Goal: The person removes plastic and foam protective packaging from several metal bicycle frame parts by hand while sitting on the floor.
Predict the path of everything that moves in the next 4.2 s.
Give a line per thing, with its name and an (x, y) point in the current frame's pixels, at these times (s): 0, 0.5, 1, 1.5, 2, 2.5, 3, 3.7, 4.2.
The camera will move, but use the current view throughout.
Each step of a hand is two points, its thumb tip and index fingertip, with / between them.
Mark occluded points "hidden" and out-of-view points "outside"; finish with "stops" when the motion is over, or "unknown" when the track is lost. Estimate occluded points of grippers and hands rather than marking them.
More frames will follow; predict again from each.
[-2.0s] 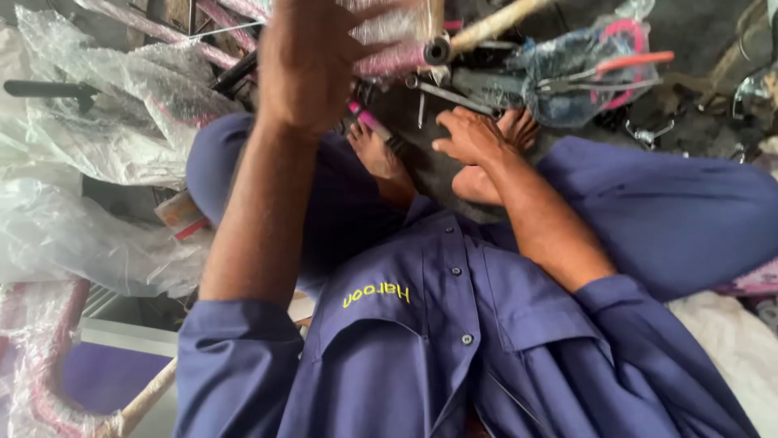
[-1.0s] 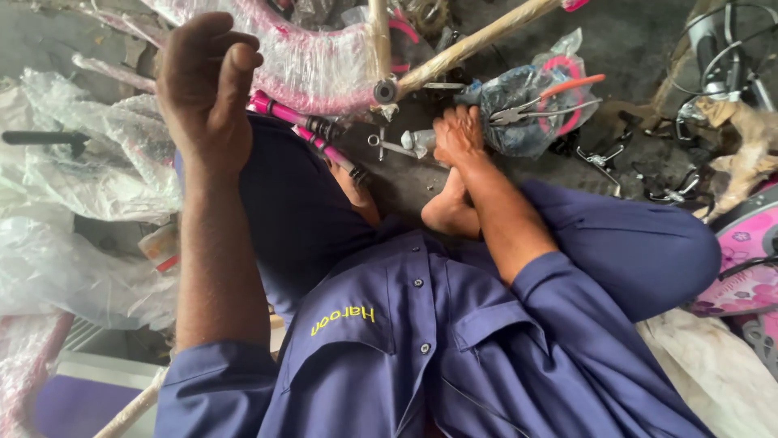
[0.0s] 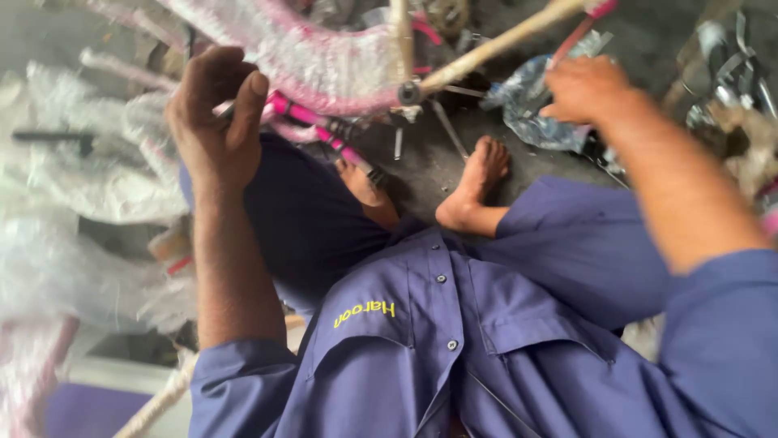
blue-printed plastic bag: (537, 107) (529, 116) (566, 93) (455, 149) (439, 81) (443, 138) (441, 142) (429, 145) (428, 133)
black chainring with crank: hidden hidden hidden (455, 152) (438, 89) (441, 124) (437, 135) (423, 131) (422, 127)
long plastic-wrapped grey part: (622, 134) (655, 152) stops
orange-handled pliers: (566, 46) (558, 90) hidden hidden hidden hidden hidden hidden hidden
clear bag of pink rings: (572, 74) (574, 63) (591, 97) stops
left hand: (260, 71)/(238, 59) (181, 104)/(166, 88) (310, 93)/(301, 67) (420, 113)/(417, 100) (435, 129)/(409, 103) (423, 57)/(420, 45) (406, 61)/(400, 54) outside outside
right hand: (551, 115)/(560, 85) (513, 116)/(524, 98) (613, 59)/(618, 61) (547, 17)/(477, 40) (431, 74)/(436, 58) (433, 88)/(420, 78) (428, 100)/(429, 77) (416, 117)/(421, 102) (426, 116)/(431, 107)

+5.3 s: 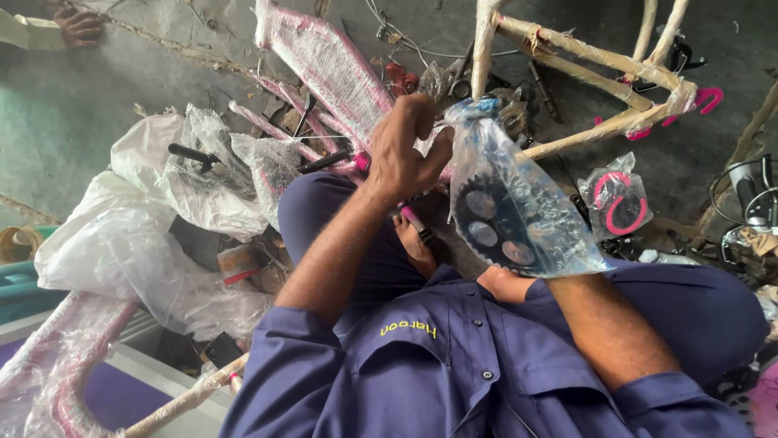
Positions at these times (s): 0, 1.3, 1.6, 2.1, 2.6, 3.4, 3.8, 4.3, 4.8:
blue-printed plastic bag: (517, 195) (484, 170) (487, 179) (514, 165) (487, 187) (479, 139) (553, 171) (624, 224) (639, 248)
black chainring with crank: (504, 225) (494, 182) (492, 184) (509, 164) (492, 186) (466, 118) (431, 127) (530, 160) (583, 211)
black crank arm: hidden hidden hidden (456, 162) (427, 137) (375, 136) (370, 141) (470, 156) (511, 156)
left hand: (447, 130)/(433, 109) (355, 98)/(346, 60) (480, 175)/(470, 162) (489, 180)/(467, 175) (433, 141)/(450, 161) (364, 120)/(407, 129) (343, 123)/(382, 126) (461, 133)/(487, 150) (555, 140)/(558, 174)
right hand: (520, 196)/(510, 174) (492, 174)/(497, 178) (493, 172)/(505, 173) (493, 187)/(490, 176) (511, 168)/(528, 146) (549, 161)/(542, 180) (615, 174)/(612, 178) (639, 225)/(662, 222) (551, 203)/(577, 200)

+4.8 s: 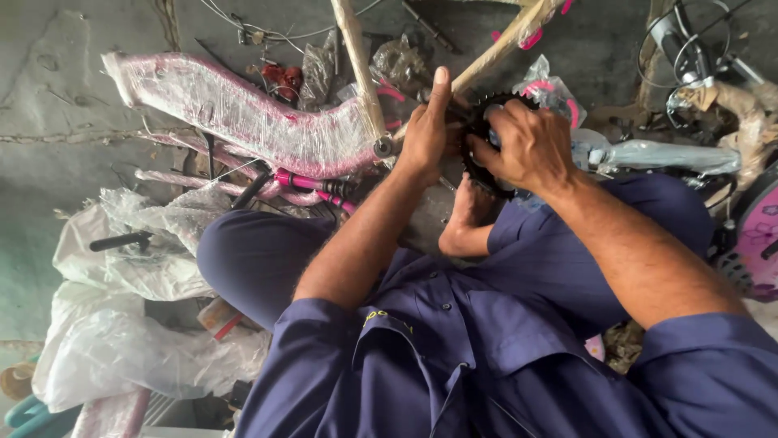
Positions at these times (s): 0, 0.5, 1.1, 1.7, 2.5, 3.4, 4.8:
blue-printed plastic bag: (571, 152) (518, 213) (531, 212) (630, 92) (397, 171) (294, 145) (263, 177)
black chainring with crank: (501, 140) (478, 165) (478, 173) (556, 90) (513, 90) stops
black crank arm: (413, 105) (463, 88) (453, 119) (507, 123) hidden hidden hidden
left hand: (441, 76)/(464, 106) (470, 122)/(464, 112) (388, 55)/(383, 58) (279, 110)/(275, 102) (380, 152)/(386, 141) (278, 133)/(280, 128) (288, 171)/(243, 125)
right hand: (469, 141)/(494, 126) (471, 139)/(487, 128) (470, 156)/(482, 145) (529, 126)/(536, 115) (400, 58)/(400, 76) (351, 88)/(354, 83) (314, 171)/(303, 145)

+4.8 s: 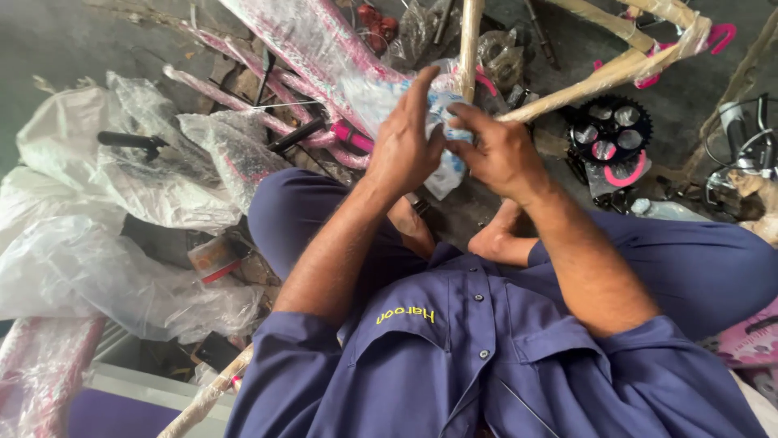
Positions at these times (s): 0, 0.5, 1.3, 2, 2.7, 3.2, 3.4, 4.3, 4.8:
blue-printed plastic bag: (407, 122) (425, 89) (396, 87) (394, 103) (375, 103) (420, 102) (401, 99) (398, 98) (439, 79)
small clear parts pouch: (501, 58) (515, 61) (459, 84) (454, 109) (452, 139) (492, 116) (467, 96) (495, 94) hidden
small metal bicycle fittings: hidden hidden (456, 89) (455, 118) (460, 152) (497, 121) (500, 151) hidden hidden
left hand: (436, 126)/(430, 63) (414, 105)/(429, 97) (441, 80)/(443, 83) (439, 86)/(448, 101) (393, 55)/(402, 62) (474, 119)/(469, 110) (439, 94)/(437, 94) (434, 98)/(434, 73) (455, 175)/(485, 119)
right hand: (456, 135)/(457, 105) (511, 80)/(518, 58) (456, 99)/(457, 64) (449, 134)/(450, 109) (456, 165)/(471, 145) (488, 140)/(487, 123) (506, 164)/(512, 154) (498, 95)/(511, 83) (435, 137)/(425, 111)

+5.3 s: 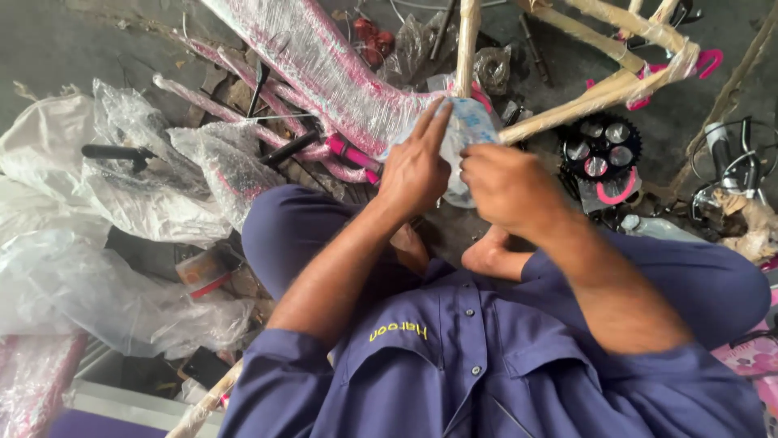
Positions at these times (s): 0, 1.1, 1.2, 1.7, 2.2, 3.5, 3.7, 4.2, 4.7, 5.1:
blue-printed plastic bag: (452, 140) (388, 137) (388, 143) (396, 148) (408, 206) (402, 165) (405, 163) (415, 146) (411, 132) (389, 152)
small clear parts pouch: (491, 68) (498, 64) (495, 55) (450, 129) (450, 145) (437, 121) (447, 129) (509, 143) hidden hidden
metal bearing rings: hidden (499, 63) (496, 53) (451, 138) (450, 163) (550, 211) (563, 217) stops
left hand: (442, 159)/(450, 103) (434, 113)/(407, 99) (438, 116)/(411, 98) (433, 114)/(428, 122) (438, 124)/(440, 142) (425, 99)/(419, 111) (440, 109)/(434, 115) (426, 119)/(417, 90) (471, 201)/(495, 168) (422, 151)/(427, 121)
right hand: (476, 169)/(473, 160) (490, 74)/(504, 58) (487, 66)/(499, 51) (449, 142)/(450, 119) (441, 178)/(444, 145) (586, 147)/(610, 149) (491, 142)/(489, 116) (537, 144)/(512, 130) (411, 183)/(403, 173) (447, 149)/(446, 140)

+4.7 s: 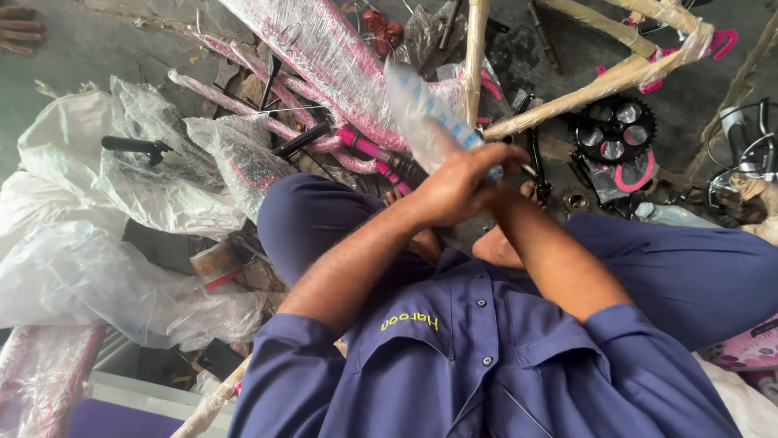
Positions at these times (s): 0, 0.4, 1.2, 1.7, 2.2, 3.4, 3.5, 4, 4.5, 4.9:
blue-printed plastic bag: (432, 122) (411, 140) (407, 129) (417, 128) (415, 136) (411, 162) (405, 163) (415, 163) (439, 177) (460, 177)
clear plastic chain sleeve: (425, 36) (425, 36) (420, 59) (475, 54) (488, 185) (511, 176) (514, 171) (511, 184) (562, 155) (633, 116)
black bicycle chain: (425, 36) (425, 36) (420, 59) (481, 63) (489, 190) (511, 179) (514, 175) (507, 178) (546, 149) (504, 119)
left hand: (492, 184)/(516, 151) (443, 138)/(448, 108) (484, 150)/(477, 124) (466, 93)/(435, 62) (497, 142)/(501, 145) (484, 129)/(488, 139) (482, 124)/(483, 137) (489, 129)/(486, 133) (493, 129)/(499, 147) (474, 112)/(487, 122)
right hand: (430, 175)/(422, 165) (469, 134)/(467, 127) (424, 70)/(421, 50) (482, 105)/(478, 88) (494, 204)/(465, 186) (501, 176)/(477, 157) (508, 168)/(485, 150) (510, 203)/(487, 178) (598, 161)/(594, 126) (724, 92)/(708, 95)

